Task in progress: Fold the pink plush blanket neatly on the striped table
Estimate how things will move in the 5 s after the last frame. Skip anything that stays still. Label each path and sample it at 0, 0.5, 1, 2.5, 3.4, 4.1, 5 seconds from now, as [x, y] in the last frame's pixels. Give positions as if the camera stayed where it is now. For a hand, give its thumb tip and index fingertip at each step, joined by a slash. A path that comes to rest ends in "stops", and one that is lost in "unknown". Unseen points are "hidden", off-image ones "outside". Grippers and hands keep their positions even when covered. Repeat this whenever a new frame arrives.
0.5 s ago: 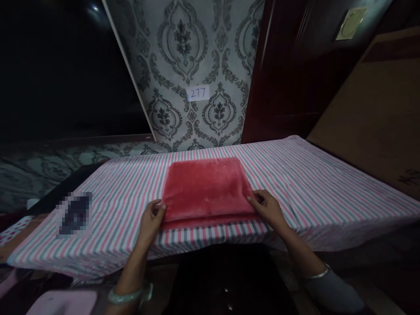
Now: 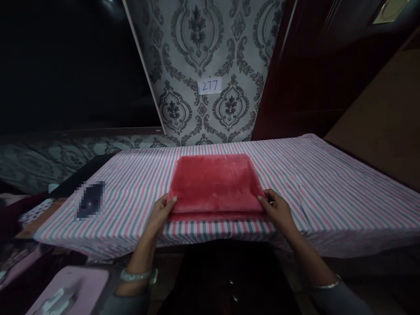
left hand: [179, 197]/[179, 196] [172, 196]/[171, 204] [175, 177]/[174, 186] [179, 159]/[179, 162] [206, 191]/[204, 176] [197, 189]/[194, 178] [217, 201]/[215, 186]
right hand: [259, 196]/[262, 197] [261, 198]/[263, 199] [252, 180]/[254, 181] [246, 160]/[248, 158] [223, 187]/[225, 174] [238, 190]/[235, 180] [222, 198]/[221, 185]

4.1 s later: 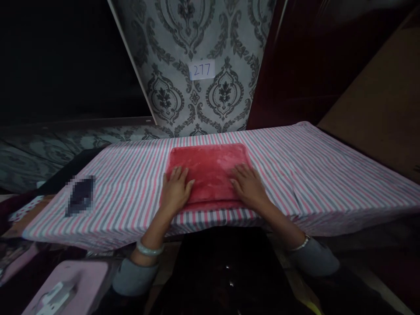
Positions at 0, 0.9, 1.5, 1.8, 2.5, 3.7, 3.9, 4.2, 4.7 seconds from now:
left hand: [191, 180]/[187, 170] [211, 191]/[209, 177] [169, 197]/[162, 188] [167, 194]/[165, 194] [173, 202]/[174, 196] [209, 189]/[204, 172] [207, 187]/[203, 171] [191, 191]/[184, 177] unknown
right hand: [232, 179]/[229, 170] [217, 188]/[215, 175] [262, 192]/[259, 183] [264, 194]/[262, 193] [265, 194]/[262, 194] [218, 187]/[217, 172] [218, 186]/[218, 171] [234, 188]/[236, 175] [226, 147]/[224, 140]

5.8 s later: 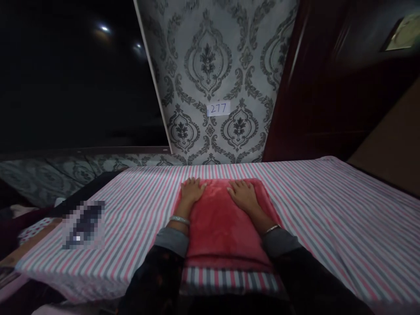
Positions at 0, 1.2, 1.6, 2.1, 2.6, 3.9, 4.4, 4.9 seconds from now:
left hand: [206, 184]/[200, 179] [218, 216]/[216, 197] [219, 218]/[217, 200] [227, 263]/[233, 239] [170, 247]/[179, 228] [198, 176]/[195, 177] [196, 178]/[195, 179] [221, 186]/[215, 177]
right hand: [230, 188]/[230, 183] [245, 201]/[245, 188] [252, 212]/[250, 198] [269, 263]/[260, 235] [286, 261]/[269, 230] [257, 184]/[256, 178] [259, 181]/[260, 179] [233, 183]/[234, 177]

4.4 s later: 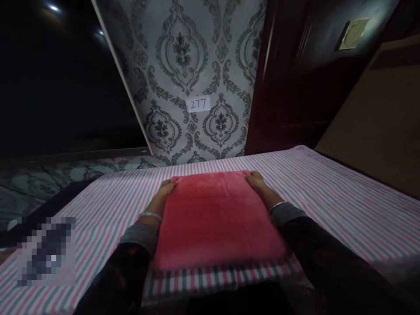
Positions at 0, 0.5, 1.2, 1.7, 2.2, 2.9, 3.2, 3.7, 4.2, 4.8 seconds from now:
left hand: [181, 179]/[179, 181] [207, 185]/[200, 176] [206, 186]/[199, 177] [200, 186]/[197, 177] [175, 191]/[169, 188] [178, 185]/[172, 183] [188, 179]/[181, 170] [202, 185]/[195, 177] [202, 185]/[195, 176] [196, 199]/[192, 187]
right hand: [243, 175]/[243, 174] [218, 180]/[219, 174] [219, 182]/[220, 175] [234, 185]/[236, 175] unknown

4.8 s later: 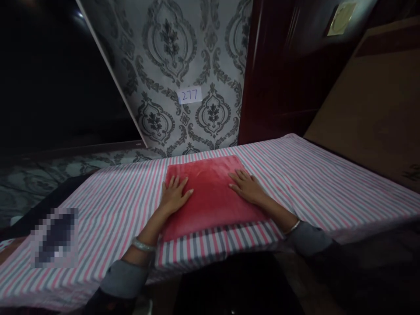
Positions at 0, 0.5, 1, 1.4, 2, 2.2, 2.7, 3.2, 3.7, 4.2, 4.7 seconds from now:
left hand: [190, 187]/[186, 177] [185, 196]/[185, 184] [193, 225]/[207, 204] [174, 231]/[190, 210] [225, 230]/[224, 205] [229, 239]/[226, 210] [230, 244]/[228, 216] [196, 210]/[193, 194] [206, 184]/[206, 174] [212, 177]/[209, 168] [233, 170]/[232, 162]
right hand: [229, 182]/[228, 172] [239, 190]/[237, 179] [241, 219]/[229, 198] [257, 215]/[235, 200] [212, 179]/[207, 168] [201, 176]/[199, 165] [200, 178]/[199, 168] [211, 213]/[204, 197] [209, 216]/[203, 199] [211, 237]/[207, 214] [230, 211]/[226, 193]

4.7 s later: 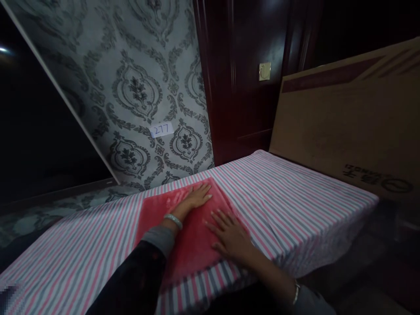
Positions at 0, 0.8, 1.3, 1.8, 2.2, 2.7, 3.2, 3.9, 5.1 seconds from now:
left hand: [210, 196]/[210, 187] [215, 188]/[212, 182] [191, 196]/[193, 189] [174, 204]/[177, 196] [174, 205]/[177, 197] [163, 209]/[164, 200] [162, 209]/[163, 201] [195, 203]/[195, 194] [214, 192]/[211, 183]
right hand: [210, 243]/[204, 223] [220, 273]/[213, 246] [193, 264]/[185, 239] [151, 282]/[145, 257] [156, 299]/[143, 275] [140, 302]/[134, 273] outside/[130, 292] [191, 282]/[181, 252] [222, 270]/[213, 242]

